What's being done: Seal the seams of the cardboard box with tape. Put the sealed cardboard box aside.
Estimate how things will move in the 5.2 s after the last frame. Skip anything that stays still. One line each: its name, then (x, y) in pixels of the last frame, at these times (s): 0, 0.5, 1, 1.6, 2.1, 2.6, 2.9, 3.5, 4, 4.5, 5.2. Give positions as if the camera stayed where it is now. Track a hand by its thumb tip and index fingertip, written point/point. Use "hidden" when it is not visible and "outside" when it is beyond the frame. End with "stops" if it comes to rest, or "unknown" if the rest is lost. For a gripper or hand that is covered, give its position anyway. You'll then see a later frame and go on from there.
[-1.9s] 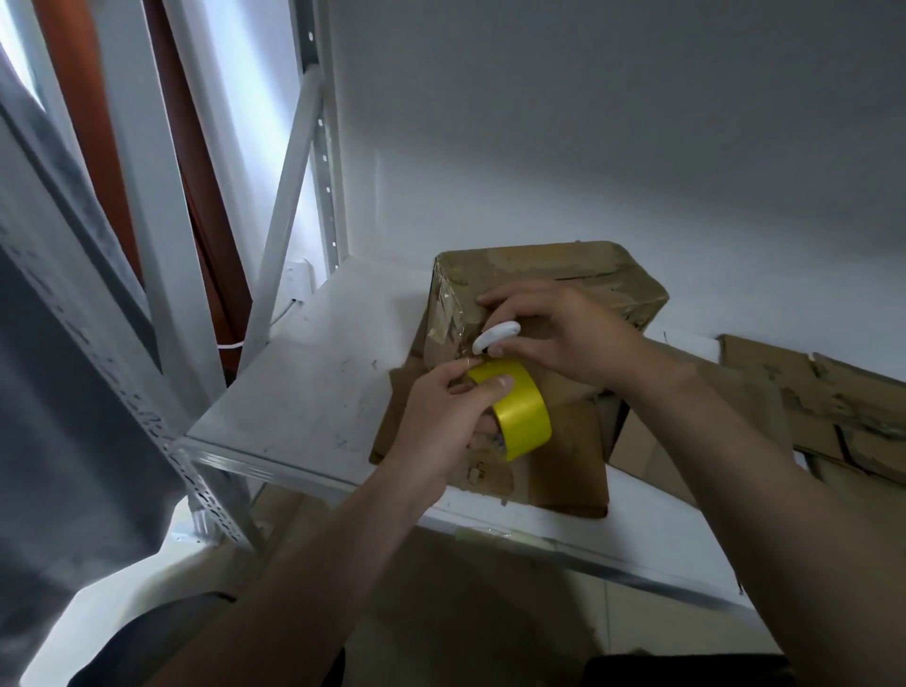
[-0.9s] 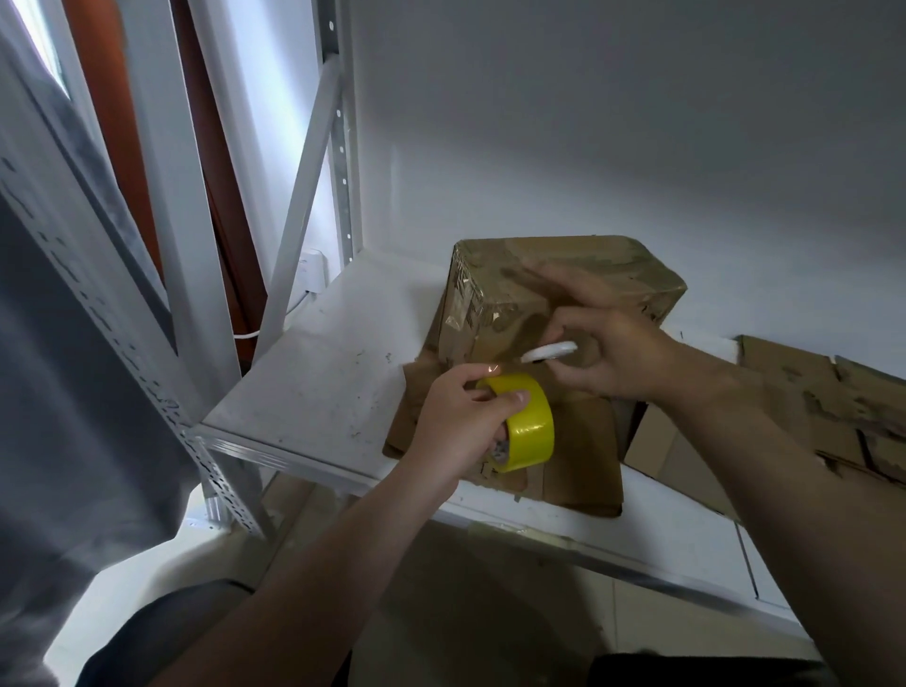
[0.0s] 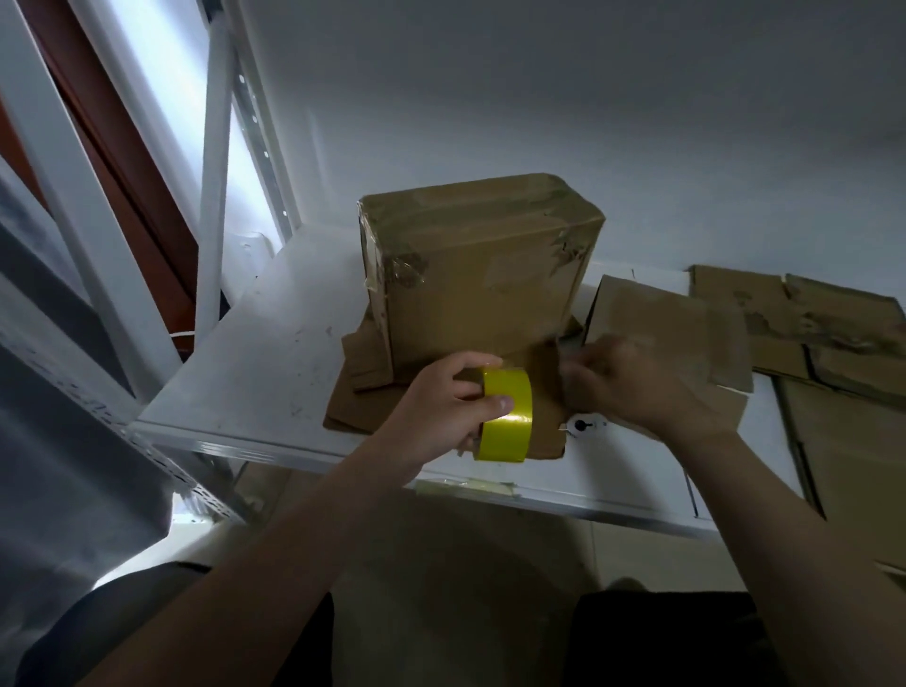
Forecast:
yellow tape roll: (503, 414) (530, 419) (547, 410) (539, 413) (536, 419) (594, 418) (631, 382) (769, 396) (780, 410) stops
narrow cardboard box with tabs: (476, 276) (476, 276) (476, 276) (476, 276) (476, 276) (476, 276) (476, 276) (476, 276) (472, 277) (468, 276) (441, 286)
left hand: (511, 396)/(504, 360) (540, 405)/(524, 344) (558, 393)/(547, 370) (524, 363)/(524, 369) (529, 366)/(531, 367) (601, 373)/(568, 352) (648, 386)/(621, 351) (652, 385)/(667, 371) (459, 255)/(428, 200) (404, 282)/(404, 280) (359, 238)/(325, 224)
right hand: (562, 368)/(565, 385) (543, 367)/(545, 374) (560, 351)/(562, 358) (545, 361)/(540, 328) (544, 370)/(540, 362) (622, 367)/(623, 369) (664, 367)/(694, 358) (771, 415)/(742, 406) (644, 296)/(642, 267) (574, 226)/(607, 201) (544, 234)/(557, 211)

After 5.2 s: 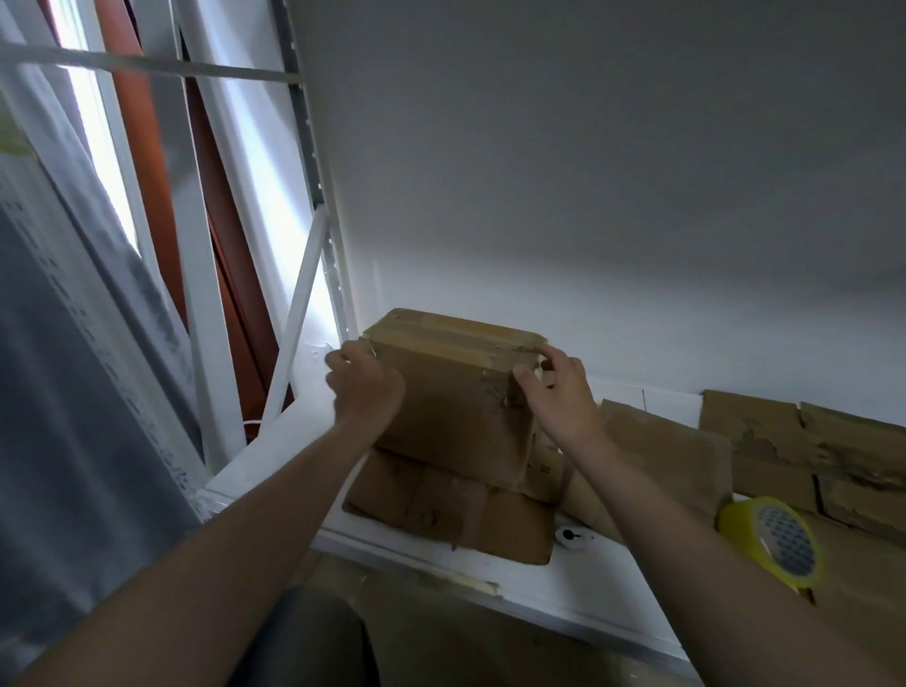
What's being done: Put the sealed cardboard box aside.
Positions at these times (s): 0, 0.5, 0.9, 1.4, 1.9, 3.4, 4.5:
narrow cardboard box with tabs: (453, 397) (455, 394) (455, 384) (479, 338) (513, 292) (386, 309) (383, 308)
left hand: (382, 359)/(360, 348) (376, 355)/(363, 352) (355, 318)/(365, 334) (386, 254)/(388, 268) (410, 327)/(396, 253) (340, 318)/(325, 294) (461, 481)/(476, 456)
right hand: (518, 362)/(535, 344) (519, 362)/(542, 345) (520, 342)/(544, 331) (597, 285)/(579, 310) (608, 349)/(640, 291) (419, 337)/(432, 305) (544, 503)/(544, 509)

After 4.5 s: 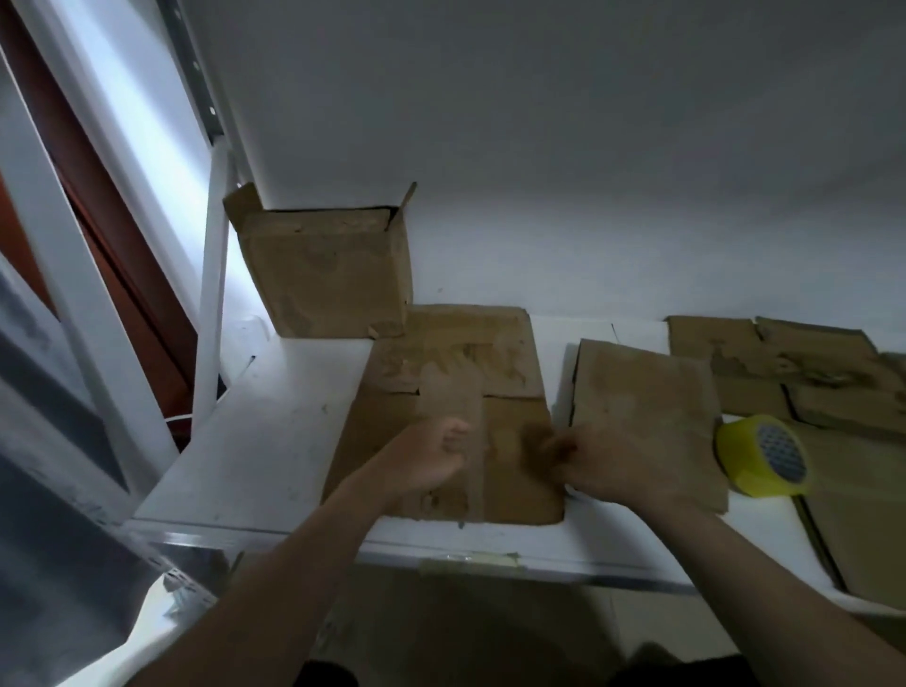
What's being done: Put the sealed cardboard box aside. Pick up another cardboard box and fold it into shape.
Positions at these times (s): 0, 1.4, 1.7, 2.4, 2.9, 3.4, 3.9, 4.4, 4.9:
wide brown cardboard box: (446, 404) (446, 407) (449, 408) (513, 363) (465, 344) (451, 374) (413, 382) (447, 387) (452, 399)
small flattened cardboard box: (648, 418) (666, 400) stops
left hand: (464, 457)/(472, 426) (513, 420)/(503, 423) (470, 421)/(477, 430) (438, 368)/(449, 362) (321, 361)/(320, 340) (274, 355)/(276, 331) (235, 377)/(242, 347) (331, 398)/(325, 363) (330, 377)/(357, 325)
right hand: (556, 464)/(555, 469) (584, 441)/(586, 455) (542, 449)/(551, 417) (604, 367)/(593, 368) (602, 417)/(640, 452) (485, 381)/(507, 247) (451, 265)/(446, 236) (417, 219)/(424, 228) (423, 245)/(435, 254)

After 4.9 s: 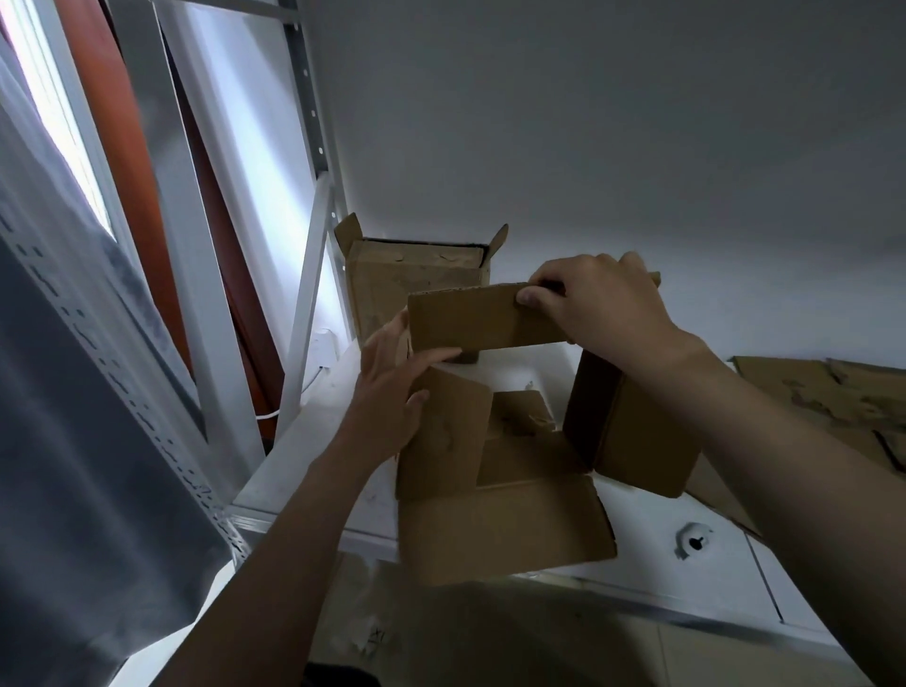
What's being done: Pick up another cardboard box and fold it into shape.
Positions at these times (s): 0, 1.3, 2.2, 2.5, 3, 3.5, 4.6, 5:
wide brown cardboard box: (517, 418) (500, 415) (501, 428) (496, 423) (489, 415) (498, 376) (488, 365) (489, 435)
left hand: (421, 388)/(452, 343) (411, 372)/(398, 340) (403, 374)/(398, 382) (403, 387)/(372, 377) (396, 388)/(384, 412) (398, 399)/(385, 404) (377, 354)/(374, 352) (377, 366)/(368, 352)
right hand: (523, 277)/(529, 284) (600, 369)/(633, 330) (609, 368)/(599, 386) (596, 378)/(621, 362) (586, 376)/(571, 387) (591, 374)/(587, 373) (594, 354)/(592, 336) (601, 368)/(623, 330)

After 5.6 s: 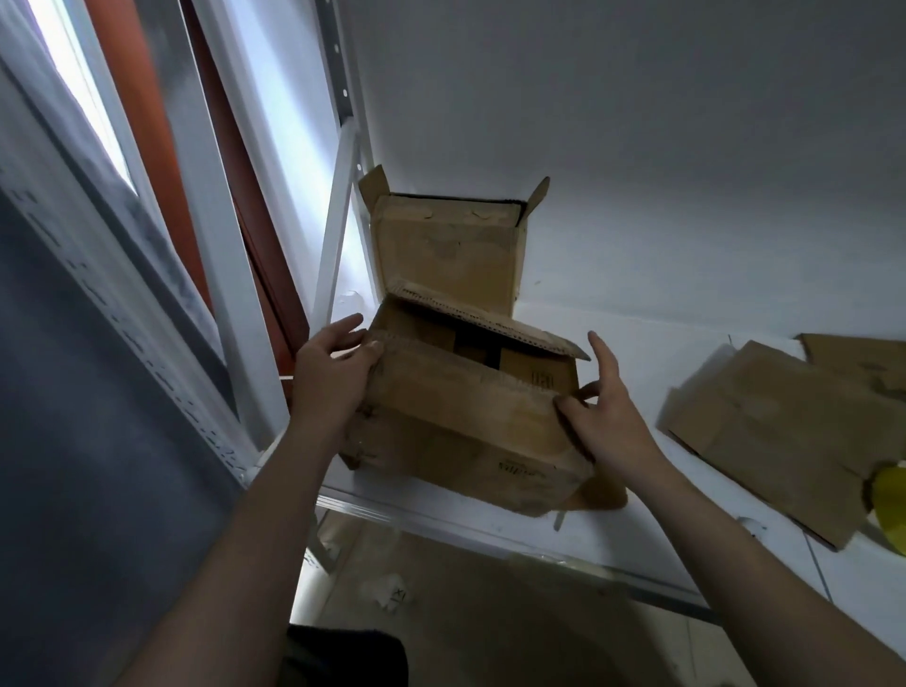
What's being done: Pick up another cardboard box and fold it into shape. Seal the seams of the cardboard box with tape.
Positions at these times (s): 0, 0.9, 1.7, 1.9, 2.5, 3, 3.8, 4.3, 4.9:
yellow tape roll: (890, 507) (890, 507) outside outside outside (862, 438) (515, 354) (509, 342) (488, 344)
wide brown cardboard box: (473, 407) (509, 421) (496, 427) (502, 427) stops
left hand: (375, 335)/(361, 308) (474, 400)/(491, 359) (697, 414)/(704, 387) (736, 428)/(748, 402) (812, 438)/(830, 423) (767, 409)/(748, 377) (445, 331)/(444, 340) (458, 337)/(457, 345) (440, 345)/(441, 353)
right hand: (559, 391)/(588, 331) (595, 387)/(594, 368) (859, 507)/(890, 492) outside outside (790, 407)/(819, 368) (519, 369)/(532, 302) (518, 349)/(521, 312) (501, 364)/(509, 328)

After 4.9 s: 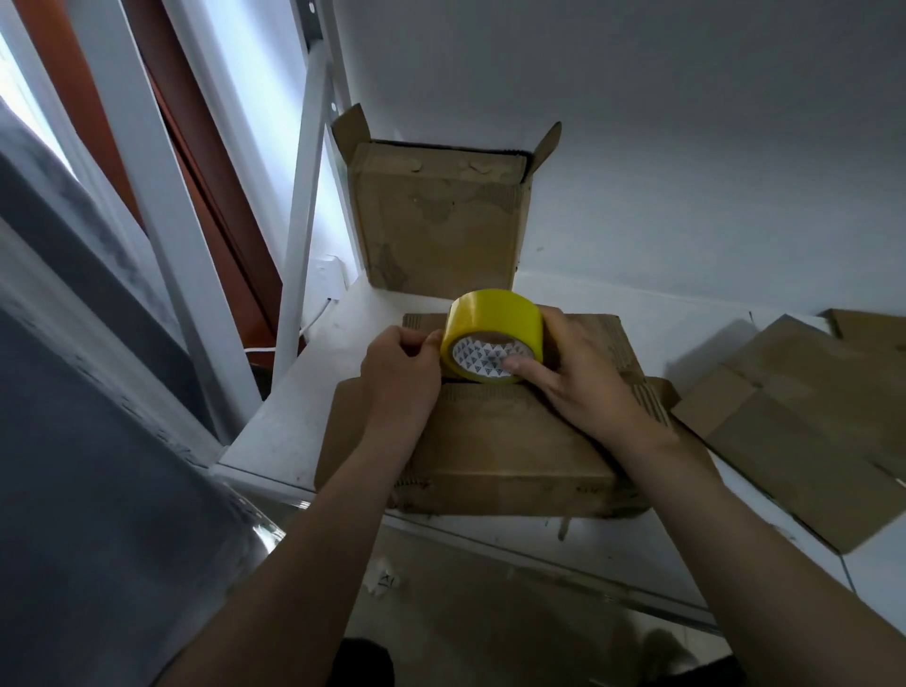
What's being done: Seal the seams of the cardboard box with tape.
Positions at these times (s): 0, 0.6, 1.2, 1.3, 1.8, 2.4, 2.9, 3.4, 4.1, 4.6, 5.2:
yellow tape roll: (491, 336) (511, 343) (480, 354) (469, 357) (442, 362) (443, 366) (424, 369) (527, 360) (484, 380) (444, 385) (455, 390)
wide brown cardboard box: (503, 422) (503, 422) (503, 422) (503, 422) (503, 422) (503, 422) (499, 428) (525, 429) (481, 445) (453, 459) (462, 461)
left hand: (431, 328)/(431, 337) (399, 327)/(397, 340) (347, 364)/(354, 380) (346, 369)/(351, 383) (372, 395)/(378, 406) (370, 381)/(370, 387) (456, 405)/(418, 339) (466, 413)/(424, 345) (391, 420)/(367, 341) (382, 447)/(349, 366) (390, 447)/(366, 367)
right hand: (504, 355)/(513, 309) (537, 345)/(526, 277) (514, 345)/(500, 296) (507, 348)/(495, 295) (486, 348)/(477, 301) (502, 355)/(492, 301) (477, 363)/(473, 308) (554, 360)/(542, 314) (496, 391)/(499, 337) (460, 385)/(467, 320) (461, 377)/(460, 304)

